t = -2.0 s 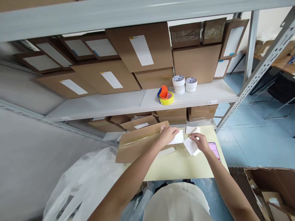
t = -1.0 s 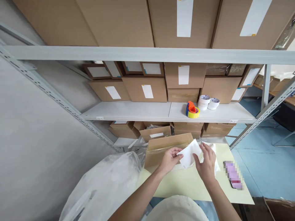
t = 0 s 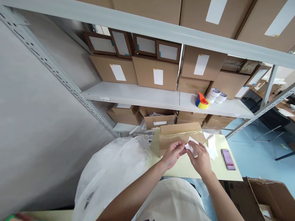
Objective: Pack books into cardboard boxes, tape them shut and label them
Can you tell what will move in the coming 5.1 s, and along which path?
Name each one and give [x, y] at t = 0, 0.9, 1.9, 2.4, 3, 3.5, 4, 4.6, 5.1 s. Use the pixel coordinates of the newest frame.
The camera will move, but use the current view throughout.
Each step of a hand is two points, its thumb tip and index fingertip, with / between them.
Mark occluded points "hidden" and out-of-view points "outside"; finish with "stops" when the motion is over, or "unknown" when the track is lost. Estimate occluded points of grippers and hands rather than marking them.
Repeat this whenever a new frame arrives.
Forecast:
white adhesive label: [192, 145] [187, 149] [179, 134] [195, 130] [188, 134] [190, 138] [183, 133] stops
label backing paper: hidden hidden [180, 144] [148, 123] hidden hidden hidden hidden hidden
left hand: [186, 145]/[184, 147] [186, 146]/[183, 151] [173, 137]/[171, 143] [142, 121]/[144, 122] [186, 144]/[181, 139] [181, 138]/[180, 143] [175, 134]/[168, 130] [172, 135]/[167, 131] [181, 138]/[179, 130]
right hand: [187, 149]/[186, 144] [183, 151]/[183, 146] [191, 142]/[191, 147] [201, 137]/[202, 143] [194, 135]/[194, 140] [199, 139]/[196, 137] [190, 131]/[189, 132] [189, 129]/[188, 132] [186, 137]/[183, 130]

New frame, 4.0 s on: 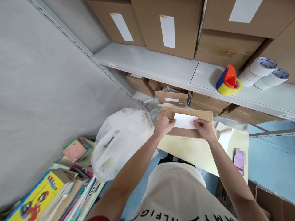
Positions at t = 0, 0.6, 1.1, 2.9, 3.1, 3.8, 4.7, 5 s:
taped flat cardboard box: [185, 123] [185, 123] [185, 123] [200, 175] [233, 211] outside hidden hidden
white adhesive label: [186, 122] [185, 122] [185, 122] [206, 181] [240, 218] outside hidden hidden
left hand: [174, 120]/[170, 113] [171, 120]/[169, 114] [181, 128]/[182, 117] [179, 140]/[185, 130] [221, 171]/[214, 151] outside [220, 203]/[218, 189] [172, 196]/[173, 184]
right hand: [194, 122]/[193, 123] [194, 120]/[193, 121] [186, 128]/[187, 118] outside outside outside [249, 217]/[240, 198] [192, 204]/[191, 189]

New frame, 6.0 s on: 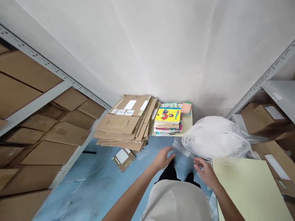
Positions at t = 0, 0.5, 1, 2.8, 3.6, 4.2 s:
left hand: [174, 154]/[175, 149] [168, 131]/[172, 118] [169, 130]/[174, 119] [161, 119]/[160, 120] [158, 116]/[160, 119] [153, 112]/[159, 114]
right hand: [194, 164]/[192, 159] [176, 133]/[179, 128] [181, 129]/[180, 130] [175, 119]/[175, 121] [174, 119]/[173, 120] [175, 119]/[174, 118]

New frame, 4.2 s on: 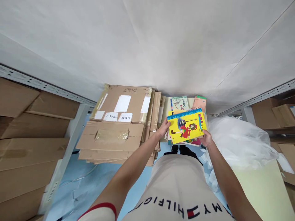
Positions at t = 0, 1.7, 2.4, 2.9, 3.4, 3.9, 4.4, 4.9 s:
stack of books with yellow top cover: [187, 126] [175, 98] stops
pink children's book: [194, 142] [184, 128] [185, 143] [212, 177] outside outside outside outside
left hand: [172, 123]/[174, 119] [168, 122]/[164, 117] [176, 137]/[172, 131] [187, 137]/[186, 127] [240, 169]/[234, 166] outside outside/[286, 220] outside/[288, 213]
right hand: [201, 130]/[195, 125] [195, 124]/[197, 119] [195, 143]/[196, 139] [219, 153]/[216, 143] [283, 207]/[277, 195] outside outside outside

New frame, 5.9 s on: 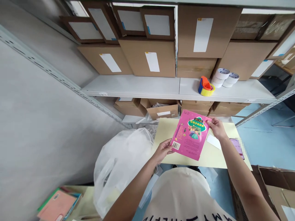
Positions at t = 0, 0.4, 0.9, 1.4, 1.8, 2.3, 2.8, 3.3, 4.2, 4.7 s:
pink children's book: [190, 134] [189, 135] [188, 135] [189, 140] [186, 141] [191, 129] [198, 125] [185, 127] [167, 130] [167, 128]
left hand: [175, 145]/[176, 140] [168, 144]/[169, 139] [169, 142]/[169, 141] [173, 142]/[173, 134] [172, 140]/[172, 140] [177, 133]/[178, 133] [185, 136]/[184, 128] [172, 136]/[172, 131] [156, 139]/[159, 135] [162, 129]/[164, 128]
right hand: [206, 120]/[206, 118] [207, 122]/[206, 119] [206, 121]/[206, 120] [194, 124]/[194, 125] [195, 129]/[197, 125] [204, 139]/[200, 132] [210, 133]/[207, 129] [195, 132]/[194, 130] [174, 134]/[175, 133] [184, 121]/[188, 117]

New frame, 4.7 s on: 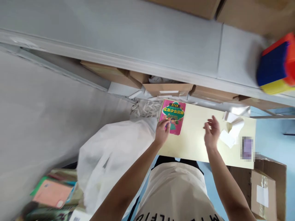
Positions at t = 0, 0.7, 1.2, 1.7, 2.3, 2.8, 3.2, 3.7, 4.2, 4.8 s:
orange tape dispenser with yellow tape: [278, 66] [279, 85] [229, 130] [217, 127] stops
white foam wrapping sheet: hidden hidden hidden hidden hidden hidden hidden [102, 214] outside [209, 152]
left hand: [170, 122]/[172, 121] [291, 92]/[276, 81] [229, 139]/[222, 134] [215, 127]/[212, 130] [210, 135]/[207, 132] [189, 169]/[183, 162] [119, 216]/[112, 210] outside outside [174, 168]/[171, 157]
right hand: [206, 122]/[212, 115] [290, 99]/[291, 85] [234, 140]/[233, 133] [220, 134]/[221, 131] [223, 136]/[224, 132] [211, 150]/[209, 146] [152, 190]/[146, 185] [117, 213]/[112, 214] outside/[172, 214] [242, 149]/[238, 141]

